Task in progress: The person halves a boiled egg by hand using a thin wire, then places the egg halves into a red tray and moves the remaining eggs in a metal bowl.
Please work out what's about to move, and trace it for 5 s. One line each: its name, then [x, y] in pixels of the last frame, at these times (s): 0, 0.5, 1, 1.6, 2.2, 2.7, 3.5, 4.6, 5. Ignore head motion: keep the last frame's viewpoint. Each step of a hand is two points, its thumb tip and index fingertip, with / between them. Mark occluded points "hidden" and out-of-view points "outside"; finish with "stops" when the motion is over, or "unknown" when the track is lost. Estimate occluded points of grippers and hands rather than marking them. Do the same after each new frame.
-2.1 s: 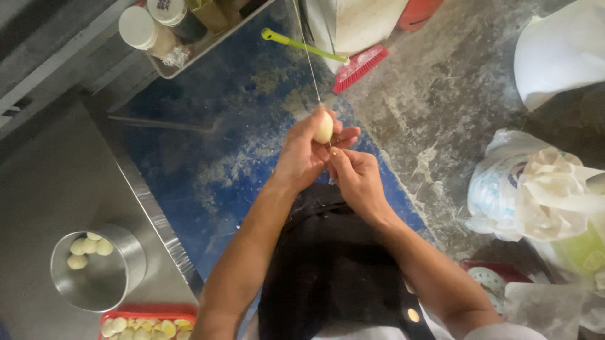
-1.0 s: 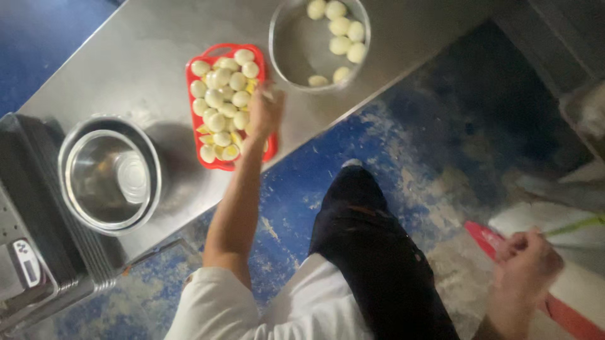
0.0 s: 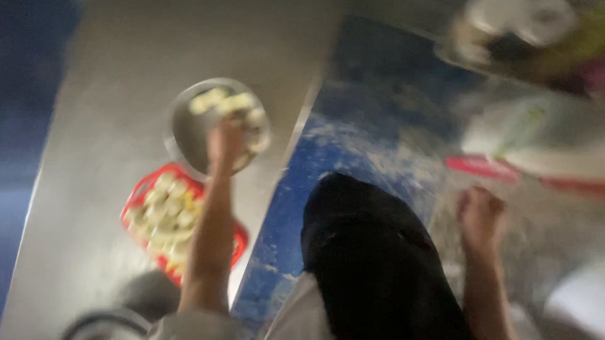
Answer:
thin cutting wire: hidden [529, 220] [580, 180] [568, 166] [592, 177] [563, 189] hidden [395, 163] [463, 197]
peeled boiled egg: [236, 118] [466, 174] [552, 223] [540, 220] [519, 216] [537, 215] [482, 200] hidden hidden
peeled boiled egg: [227, 160] [227, 160] [227, 160] [227, 160] [227, 160] [227, 160] [227, 160] [227, 160] [323, 173]
left hand: [241, 126]/[238, 117] [463, 155]/[473, 164] [557, 213]/[557, 222] [549, 205]/[554, 215] [524, 210]/[522, 210] [550, 190]/[549, 214] [487, 192]/[515, 192] [216, 172]/[204, 159] [239, 143]/[238, 142]
right hand: [472, 191]/[464, 203] [513, 234]/[484, 245] [533, 246]/[507, 257] [522, 242]/[499, 254] [539, 231]/[546, 231] [524, 247]/[499, 260] [476, 230]/[472, 233] [485, 194]/[489, 183] [522, 265]/[539, 262]

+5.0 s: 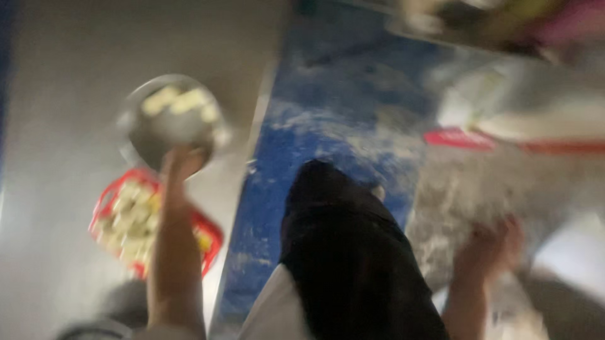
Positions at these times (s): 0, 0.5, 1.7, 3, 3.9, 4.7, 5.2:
thin cutting wire: [418, 169] [508, 198] [535, 172] [529, 141] [513, 154] hidden hidden
peeled boiled egg: [279, 169] [407, 162] [499, 193] [517, 190] [451, 184] [394, 164] [202, 226]
left hand: [192, 152]/[192, 151] [417, 166]/[419, 163] [520, 174]/[524, 194] [555, 185]/[536, 202] [475, 166]/[479, 175] [391, 142]/[411, 152] [210, 230]/[202, 222]
right hand: [484, 225]/[499, 220] [497, 216]/[479, 223] [512, 226]/[493, 227] [488, 208]/[466, 223] [472, 198]/[478, 190] [424, 170]/[424, 166] [395, 146]/[389, 126]

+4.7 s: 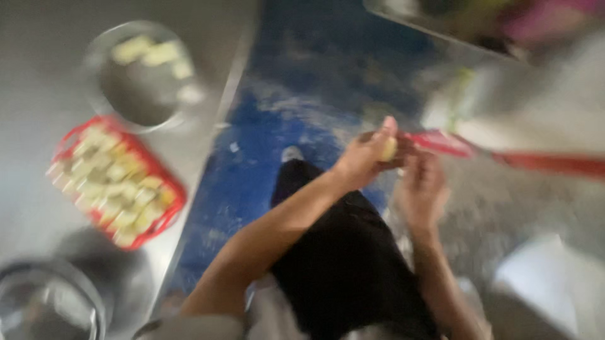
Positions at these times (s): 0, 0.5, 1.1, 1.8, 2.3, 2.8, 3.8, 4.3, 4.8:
thin cutting wire: hidden hidden hidden hidden hidden [511, 178] [496, 168] [437, 155] [392, 144]
peeled boiled egg: [387, 148] [179, 181] hidden hidden hidden hidden hidden hidden hidden
peeled boiled egg: [190, 93] [190, 93] [190, 93] [164, 70] [453, 182] [463, 201] [465, 203] [452, 192] [274, 219]
left hand: [388, 123]/[406, 139] [189, 186]/[181, 177] [126, 185]/[108, 177] [162, 56]/[174, 55] [452, 178]/[461, 170] [469, 195]/[473, 192] [481, 184]/[475, 205] [460, 209]/[457, 212] [260, 155]/[263, 152]
right hand: [414, 159]/[416, 155] [391, 134]/[388, 112] [381, 137]/[381, 122] [426, 202]/[423, 197] [457, 227]/[451, 219] [472, 230]/[453, 227] [450, 228]/[429, 239] [423, 214]/[416, 210] [382, 171]/[378, 180]

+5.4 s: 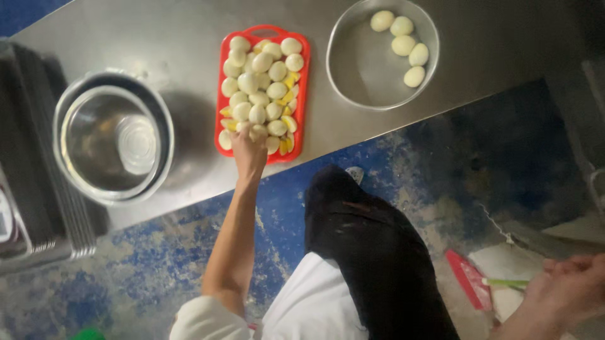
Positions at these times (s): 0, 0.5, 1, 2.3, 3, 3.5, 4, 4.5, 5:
thin cutting wire: [494, 223] hidden hidden outside outside hidden hidden hidden hidden
peeled boiled egg: [414, 76] [414, 76] [485, 83] outside outside [476, 213] [221, 112] hidden hidden
peeled boiled egg: [404, 44] [404, 44] [404, 44] [404, 44] [404, 44] [404, 44] [404, 44] [404, 44] [468, 173]
left hand: [263, 132]/[253, 120] [387, 77]/[400, 63] [435, 62]/[434, 50] outside outside [464, 204]/[463, 198] [232, 112]/[216, 100] [337, 83]/[347, 65] [409, 36]/[406, 29]
right hand: [597, 264]/[583, 271] [564, 272]/[547, 278] [520, 311]/[499, 308] outside [532, 337]/[511, 332] [511, 301]/[515, 297] [579, 245]/[566, 250] [562, 269]/[545, 269] [498, 308]/[476, 300]

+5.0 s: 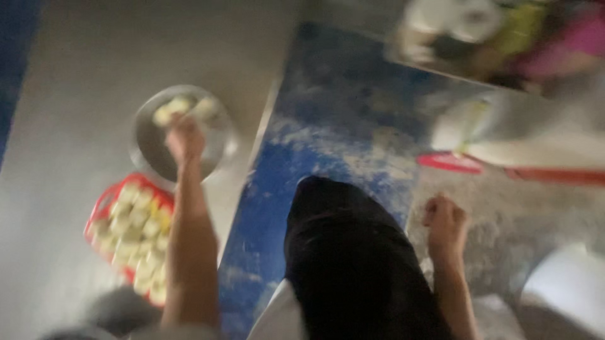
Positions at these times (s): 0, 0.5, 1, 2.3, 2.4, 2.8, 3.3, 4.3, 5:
thin cutting wire: hidden [524, 216] [542, 175] hidden hidden hidden [388, 157] hidden [522, 201]
peeled boiled egg: [302, 142] [462, 185] [531, 227] [500, 217] [465, 204] [250, 203] [138, 275] hidden hidden
peeled boiled egg: [206, 108] [206, 108] [206, 108] [206, 108] [206, 108] [206, 108] [206, 108] [193, 123] [493, 229]
left hand: [189, 117]/[187, 113] [453, 171]/[458, 165] [520, 210]/[520, 214] [502, 216]/[503, 223] [464, 200]/[484, 206] [258, 205]/[255, 190] [150, 270]/[142, 272] [179, 116]/[181, 110] [492, 212]/[497, 218]
right hand: [443, 198]/[428, 208] [509, 237]/[485, 241] [508, 242]/[484, 255] [465, 221]/[451, 225] [449, 220]/[434, 218] [412, 176]/[410, 193] [433, 122]/[431, 130] [434, 213]/[422, 229] [498, 252]/[482, 246]

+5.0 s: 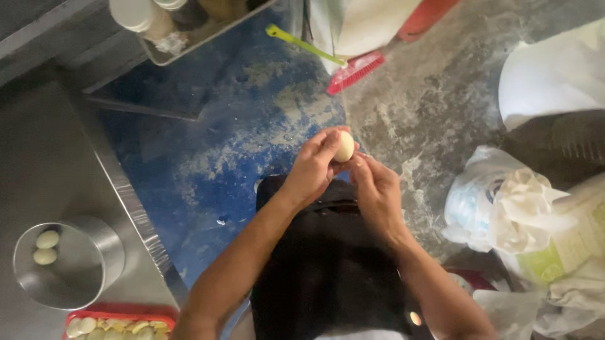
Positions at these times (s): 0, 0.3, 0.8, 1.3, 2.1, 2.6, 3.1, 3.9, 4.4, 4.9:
thin cutting wire: [344, 104] [339, 95] [337, 92] [331, 78] [272, 142] [247, 168] [268, 148] [319, 101] [323, 90] [313, 97]
peeled boiled egg: [342, 146] [352, 138] [336, 141] [335, 136] [180, 268] outside hidden hidden hidden hidden
peeled boiled egg: [47, 239] [47, 239] [47, 239] [47, 239] [47, 239] [47, 239] [121, 212] [294, 149] [342, 139] [317, 152]
left hand: [331, 133]/[348, 132] [342, 124]/[359, 126] [325, 117]/[348, 129] [344, 117]/[351, 131] [191, 266]/[181, 259] outside [120, 246]/[113, 245] [291, 147]/[290, 141] [329, 134]/[340, 135] [309, 130]/[327, 135]
right hand: [359, 164]/[348, 167] [358, 161]/[346, 166] [355, 159]/[350, 177] [344, 157]/[338, 177] [299, 178]/[301, 174] [260, 136]/[261, 143] [269, 134]/[271, 146] [330, 167]/[329, 179] [341, 172]/[336, 184] [339, 170]/[339, 189]

